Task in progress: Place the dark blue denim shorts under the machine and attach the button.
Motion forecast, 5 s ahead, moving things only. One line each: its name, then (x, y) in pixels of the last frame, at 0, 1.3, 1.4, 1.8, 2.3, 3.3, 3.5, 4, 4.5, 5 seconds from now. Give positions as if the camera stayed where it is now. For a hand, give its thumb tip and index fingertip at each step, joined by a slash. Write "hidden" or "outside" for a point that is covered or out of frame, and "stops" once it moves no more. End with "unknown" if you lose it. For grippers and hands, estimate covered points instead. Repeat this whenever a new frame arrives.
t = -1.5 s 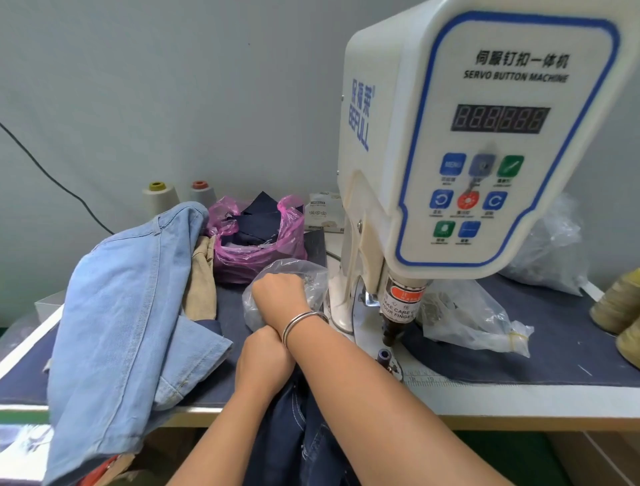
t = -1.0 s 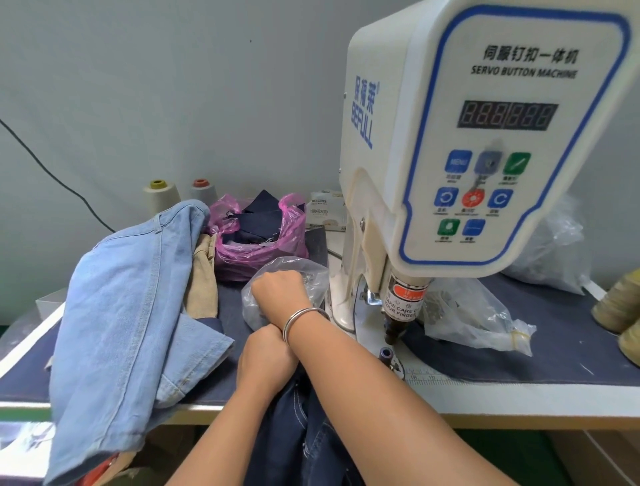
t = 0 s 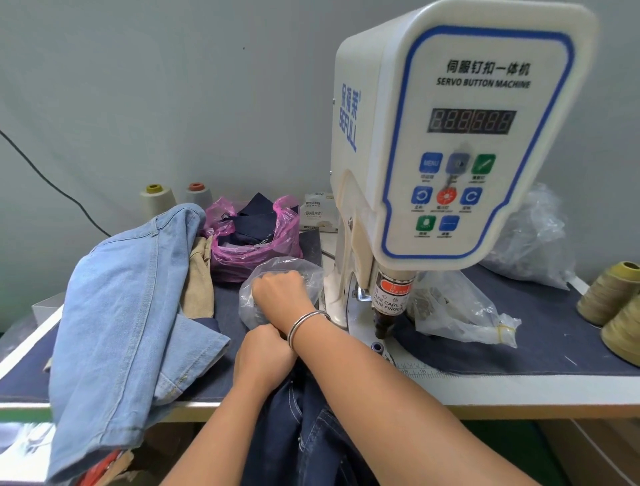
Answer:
dark blue denim shorts: (300, 433) (309, 433) (308, 434) (308, 435) (307, 437) (385, 464) (429, 449) (422, 430) (397, 444) (409, 448)
left hand: (292, 337)/(288, 350) (293, 340)/(304, 343) (293, 340)/(305, 341) (292, 339)/(304, 342) (294, 339)/(305, 341) (367, 360)/(375, 356) (368, 376)/(375, 400) (371, 345)/(376, 358) (380, 337)/(376, 357) (370, 381)/(361, 392)
right hand: (265, 283)/(261, 283) (392, 346)/(396, 347) (384, 345)/(387, 344) (373, 341)/(373, 343) (376, 345)/(374, 348) (392, 419)/(371, 416) (469, 415)/(419, 382) (494, 330)/(454, 321) (396, 390)/(401, 383) (398, 368)/(384, 383)

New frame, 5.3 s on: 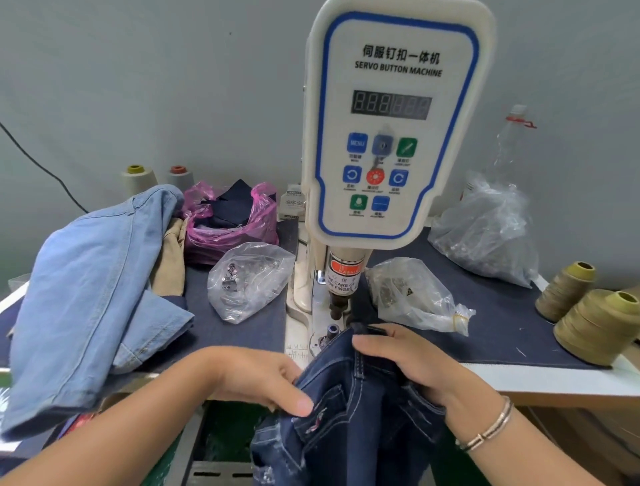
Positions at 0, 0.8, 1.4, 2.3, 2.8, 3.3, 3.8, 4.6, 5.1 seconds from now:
dark blue denim shorts: (350, 416) (306, 390) (304, 394) (304, 394) (310, 391) (287, 408) (275, 423) stops
left hand: (318, 426)/(307, 420) (302, 306)/(284, 325) (300, 311)/(285, 323) (299, 311)/(286, 324) (296, 304)/(293, 326) (287, 332)/(262, 346) (289, 342)/(264, 347) stops
right hand: (343, 348)/(331, 353) (338, 298)/(333, 309) (340, 303)/(335, 315) (337, 308)/(331, 320) (342, 310)/(330, 323) (419, 294)/(418, 298) (407, 291)/(399, 292) (407, 295)/(400, 293) (404, 274)/(406, 279)

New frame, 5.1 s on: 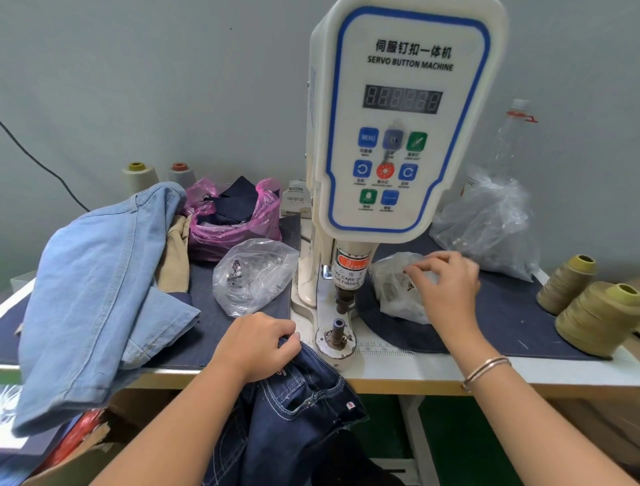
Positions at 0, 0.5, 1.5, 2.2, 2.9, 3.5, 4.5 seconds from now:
small brass button cap: hidden (342, 315) (413, 276) (343, 317) (344, 313) hidden hidden
left hand: (295, 334)/(269, 341) (295, 334)/(269, 341) (296, 334)/(270, 341) (295, 333)/(272, 341) (295, 334)/(272, 341) (294, 334)/(271, 341) (253, 313)/(255, 306)
right hand: (408, 269)/(409, 273) (340, 313)/(337, 320) (416, 275)/(410, 281) (342, 316)/(340, 322) (346, 310)/(340, 314) (346, 308)/(344, 311) (237, 270)/(229, 270)

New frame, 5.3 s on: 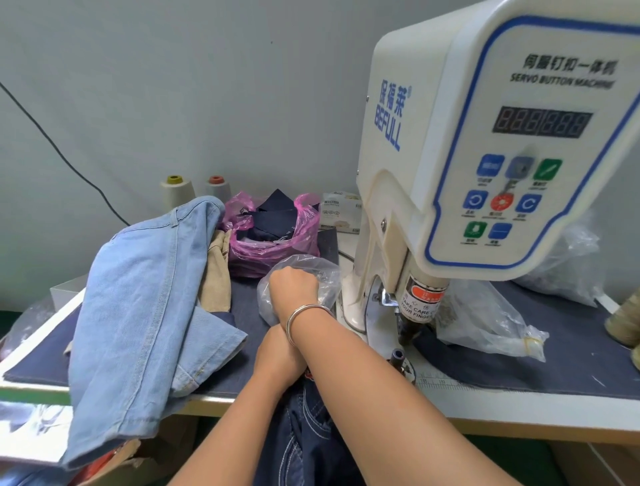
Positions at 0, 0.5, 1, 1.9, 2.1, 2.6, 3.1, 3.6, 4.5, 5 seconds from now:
dark blue denim shorts: (305, 439) (309, 440) (308, 437) (321, 445) (314, 443) (324, 439) (324, 439) (328, 451) (399, 439) (391, 415)
left hand: (290, 338)/(302, 342) (309, 337)/(311, 347) (292, 342)/(299, 345) (314, 337)/(311, 349) (311, 332)/(311, 343) (319, 328)/(304, 351) (320, 327)/(303, 350) (389, 333)/(372, 349) (359, 382)/(373, 359) (381, 341)/(373, 316)
right hand: (285, 287)/(279, 278) (288, 286)/(283, 277) (282, 287)/(276, 280) (298, 293)/(291, 288) (289, 302)/(284, 305) (410, 348)/(408, 354) (398, 354)/(391, 347) (367, 449)/(379, 363) (447, 353)/(415, 349) (424, 321)/(409, 330)

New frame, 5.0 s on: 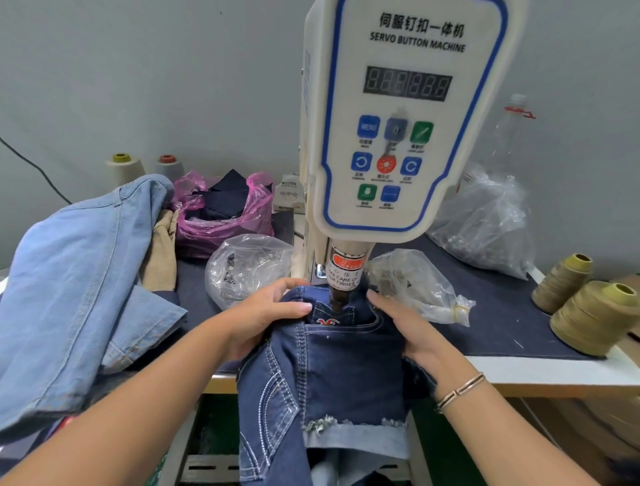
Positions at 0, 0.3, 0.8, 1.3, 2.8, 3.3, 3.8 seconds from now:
dark blue denim shorts: (325, 381) (334, 379) (338, 381) (338, 385) (297, 429) (463, 399) (381, 375)
left hand: (316, 312)/(315, 290) (330, 304)/(323, 289) (309, 328)/(319, 296) (312, 328)/(323, 297) (326, 355)/(340, 330) (337, 409)/(326, 409) (280, 354)/(281, 364)
right hand: (361, 293)/(346, 302) (374, 287)/(362, 287) (376, 298)/(363, 305) (379, 298)/(365, 305) (356, 382)/(324, 370) unknown

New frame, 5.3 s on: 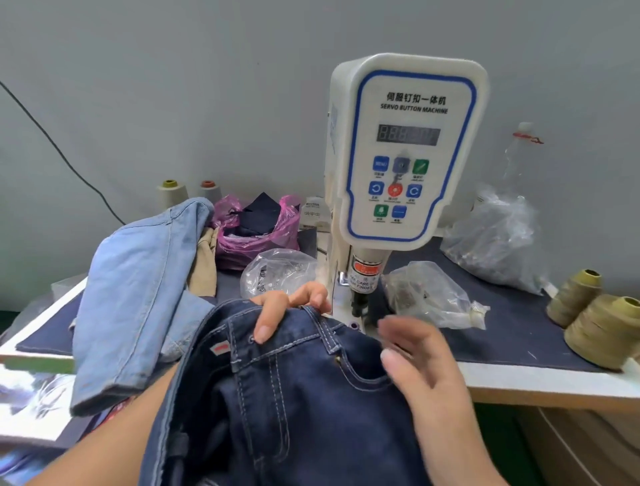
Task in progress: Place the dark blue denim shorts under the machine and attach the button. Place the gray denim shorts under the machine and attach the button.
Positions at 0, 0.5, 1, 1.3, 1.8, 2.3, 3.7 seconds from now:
dark blue denim shorts: hidden hidden hidden hidden (365, 397) (265, 374) (150, 294)

